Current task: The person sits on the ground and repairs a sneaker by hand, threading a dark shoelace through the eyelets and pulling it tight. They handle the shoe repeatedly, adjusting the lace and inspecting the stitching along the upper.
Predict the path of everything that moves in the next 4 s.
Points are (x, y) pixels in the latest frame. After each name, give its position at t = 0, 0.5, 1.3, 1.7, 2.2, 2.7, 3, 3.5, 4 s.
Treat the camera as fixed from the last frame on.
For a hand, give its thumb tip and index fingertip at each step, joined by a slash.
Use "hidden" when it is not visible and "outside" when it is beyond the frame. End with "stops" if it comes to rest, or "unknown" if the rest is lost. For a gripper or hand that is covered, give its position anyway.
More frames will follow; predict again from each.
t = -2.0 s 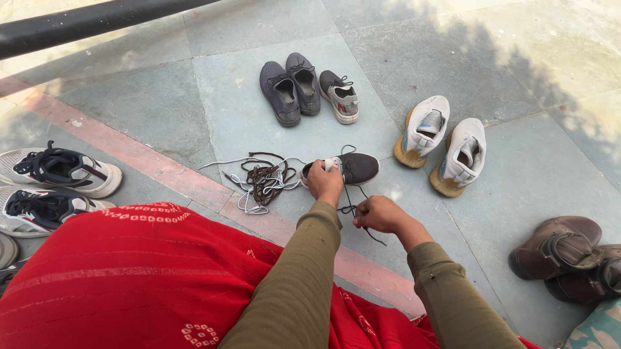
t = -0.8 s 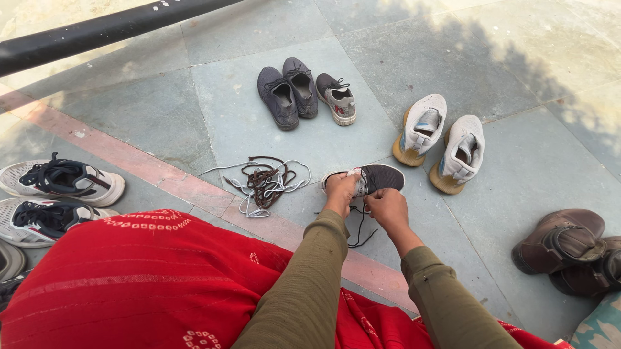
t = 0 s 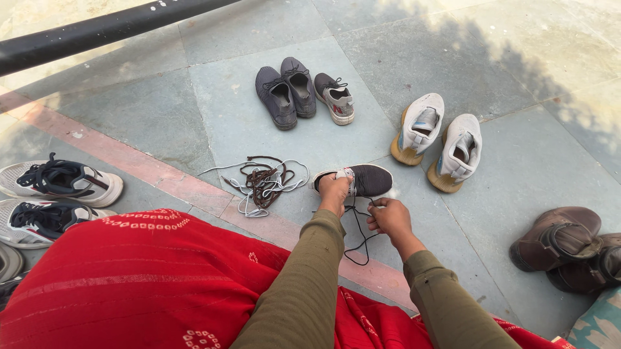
black and grey sneaker: (353, 181) (359, 195) (359, 199) (360, 198) (356, 200) (356, 199) (361, 201) stops
black shoelace: (359, 229) (371, 223) (371, 232) (371, 232) (370, 231) (382, 229) (379, 237) (371, 238) (371, 242)
left hand: (352, 177)/(351, 176) (355, 190)/(354, 189) (358, 188)/(356, 189) (357, 187)/(358, 190) (396, 188)/(393, 189) (389, 197)/(382, 203) (348, 172)/(346, 179) (362, 191)/(357, 195) (365, 192)/(358, 196)
right hand: (368, 209)/(370, 210) (405, 154)/(404, 151) (387, 210)/(390, 208) (378, 201)/(382, 201) (404, 167)/(409, 165) (433, 149)/(429, 151) (401, 186)/(400, 179) (378, 198)/(378, 194) (373, 196)/(374, 198)

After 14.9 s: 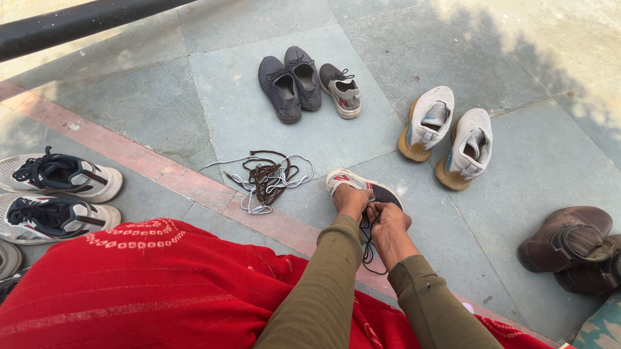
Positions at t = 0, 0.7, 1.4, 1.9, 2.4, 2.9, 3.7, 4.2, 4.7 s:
black and grey sneaker: (365, 191) (359, 188) (364, 188) (362, 190) (363, 191) (355, 202) (364, 197) (369, 200) (376, 202)
left hand: (372, 195)/(360, 192) (357, 190)/(351, 189) (365, 190)/(355, 188) (364, 192)/(356, 195) (366, 193)/(359, 192) (364, 202)/(350, 193) (367, 198)/(360, 188) (371, 203)/(368, 200) (361, 196)/(371, 185)
right hand: (379, 203)/(382, 204) (366, 202)/(366, 201) (374, 201)/(374, 202) (372, 203)/(373, 203) (373, 201)/(373, 201) (369, 190)/(366, 189) (378, 198)/(382, 197) (381, 204)/(385, 209) (387, 203)/(387, 205)

